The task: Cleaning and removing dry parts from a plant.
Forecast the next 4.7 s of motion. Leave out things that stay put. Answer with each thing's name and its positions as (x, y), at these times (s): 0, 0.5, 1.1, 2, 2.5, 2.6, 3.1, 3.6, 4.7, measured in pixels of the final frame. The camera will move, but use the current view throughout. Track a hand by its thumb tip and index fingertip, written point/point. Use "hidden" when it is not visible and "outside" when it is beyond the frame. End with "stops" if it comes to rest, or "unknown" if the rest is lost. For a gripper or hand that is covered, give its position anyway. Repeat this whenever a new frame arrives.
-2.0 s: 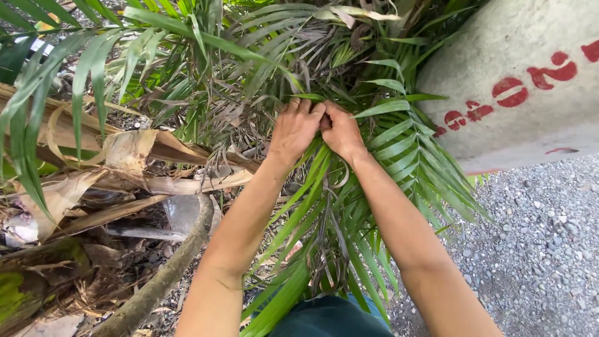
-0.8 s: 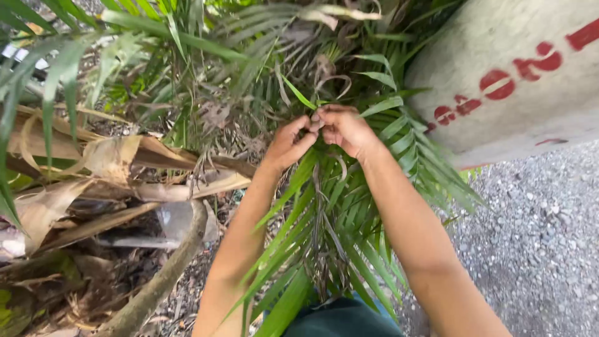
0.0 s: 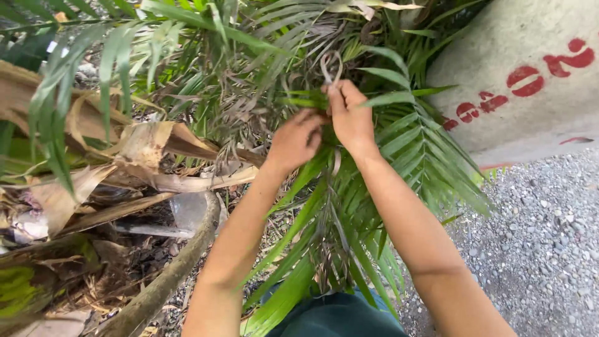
green palm frond: (329, 164) (325, 160) (328, 151) (335, 137) (338, 133) (337, 135) (336, 132) (337, 146) (329, 147)
curled dry leaflet: hidden hidden hidden (339, 73) (384, 96) (366, 92) hidden hidden hidden
left hand: (318, 134)/(325, 121) (280, 102)/(287, 96) (316, 107)/(316, 110) (330, 122)/(325, 113) (334, 110)/(330, 102) (333, 112)/(330, 101) (327, 111)/(329, 97) (336, 125)/(338, 120) (306, 83)/(311, 66)
right hand: (330, 89)/(325, 94) (328, 83)/(321, 80) (340, 122)/(334, 113) (345, 86)/(342, 90) (343, 101)/(349, 93) (335, 108)/(339, 100) (335, 105)/(337, 97) (339, 102)/(332, 114) (372, 61)/(368, 62)

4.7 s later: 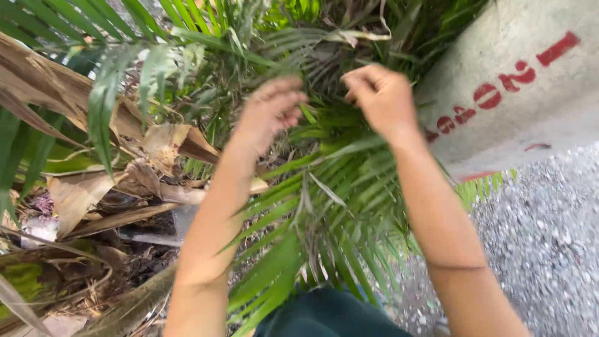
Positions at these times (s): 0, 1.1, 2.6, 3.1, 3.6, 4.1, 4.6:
green palm frond: (314, 154) (321, 162) (308, 160) (307, 155) (309, 157) (299, 178) (307, 170)
dry frond tip with long strands: (307, 192) (307, 192) (305, 170) (315, 172) (334, 109) outside hidden
left hand: (293, 97)/(298, 83) (326, 138)/(315, 119) (294, 121)/(300, 118) (314, 100)/(317, 93) (273, 91)/(267, 69) (177, 143)/(147, 124) (342, 154)/(343, 119)
right hand: (349, 79)/(346, 80) (360, 142)/(361, 136) (341, 165)/(338, 148) (310, 138)/(316, 120) (285, 90)/(290, 91) (223, 159)/(230, 152) (311, 125)/(300, 126)

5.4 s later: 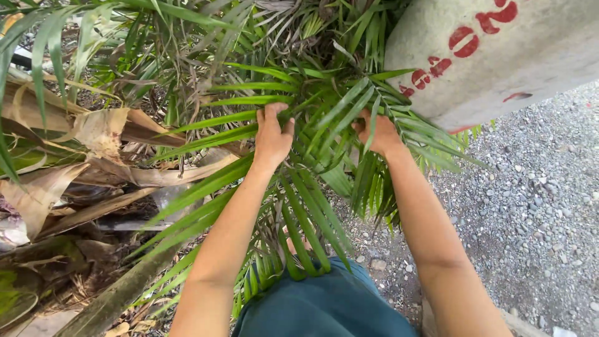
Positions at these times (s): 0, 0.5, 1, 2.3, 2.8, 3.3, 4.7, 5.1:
green palm frond: (295, 140) (291, 146) (288, 139) (287, 157) (286, 174) (289, 184) (470, 167) (470, 167)
bunch of dry grey leaflets: hidden hidden hidden (315, 96) (307, 124) (310, 125) hidden hidden
left hand: (291, 122)/(283, 104) (290, 144)/(287, 121) (281, 129)/(276, 114) (280, 113)/(283, 95) (315, 119)/(305, 97) (312, 114)/(309, 104) (535, 239)/outside (561, 192)/(529, 187)
right hand: (355, 124)/(357, 114) (300, 128)/(303, 116) (308, 117)/(300, 105) (326, 80)/(329, 85) (317, 98)/(317, 80) (318, 103)/(315, 95) outside (597, 197)/(585, 204)

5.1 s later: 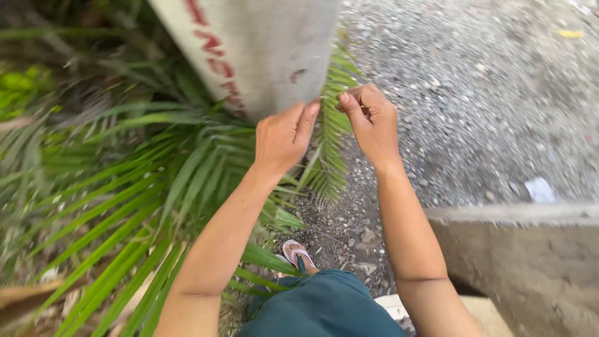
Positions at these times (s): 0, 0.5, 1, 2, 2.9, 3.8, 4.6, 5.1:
green palm frond: (168, 183) (168, 183) (168, 183) (99, 238) (146, 212) (162, 209) (209, 213) (170, 213)
left hand: (316, 113)/(300, 122) (74, 175)/(55, 161) (105, 195)/(94, 192) (135, 229)/(112, 212) (133, 210)/(122, 198) (150, 194)/(146, 191) (175, 194)/(169, 180) (119, 173)/(99, 151)
right hand: (341, 98)/(343, 106) (141, 134)/(135, 131) (143, 170)/(132, 173) (149, 191)/(133, 193) (165, 178)/(157, 175) (154, 167)/(154, 164) (193, 166)/(187, 161) (129, 150)/(128, 144)

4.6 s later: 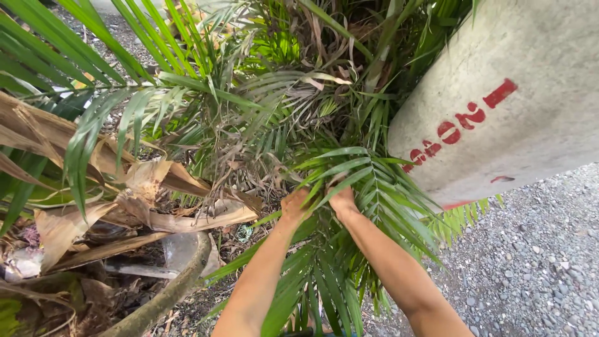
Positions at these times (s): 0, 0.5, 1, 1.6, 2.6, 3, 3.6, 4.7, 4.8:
green palm frond: (314, 229) (302, 194) stops
thin dry leaf strip: hidden hidden hidden hidden hidden hidden (306, 152) (473, 223) (487, 233)
left hand: (311, 198)/(310, 183) (331, 167)/(335, 145) (494, 223)/(498, 212) (583, 296)/(553, 285) (338, 139)/(347, 133) (300, 140)/(308, 133) (301, 145)/(303, 138) (453, 218)/(450, 209) (469, 230)/(465, 221)
right hand: (331, 187)/(330, 180) (356, 160)/(356, 155) (505, 226)/(504, 222) outside (392, 164)/(390, 159) (331, 167)/(318, 153) (311, 159)/(310, 149) (503, 241)/(504, 240) (519, 255)/(520, 253)

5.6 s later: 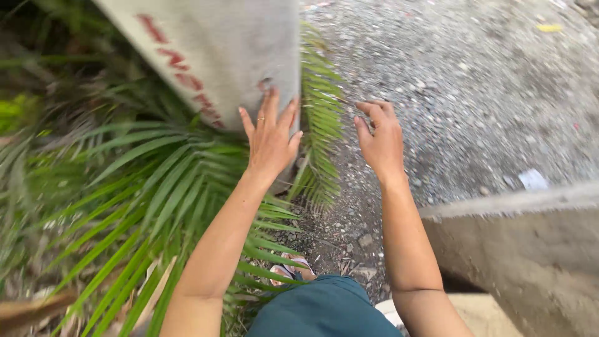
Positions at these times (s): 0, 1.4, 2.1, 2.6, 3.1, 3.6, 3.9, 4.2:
withered grey palm frond: (68, 149) (68, 149) (91, 124) (103, 131) (114, 130) (108, 141) (111, 144) (93, 119)
left hand: (301, 135)/(294, 96) outside (64, 152)/(44, 152) (84, 152)/(78, 152) (98, 158)/(93, 159) (111, 159)/(107, 160) (107, 164)/(99, 165) (35, 146)/(22, 136)
right hand: (358, 117)/(361, 101) (53, 84)/(47, 79) (101, 135)/(95, 124) (92, 139)/(94, 135) (132, 112)/(122, 104) (69, 108)/(69, 102) (88, 116)/(77, 107) (97, 107)/(85, 100)

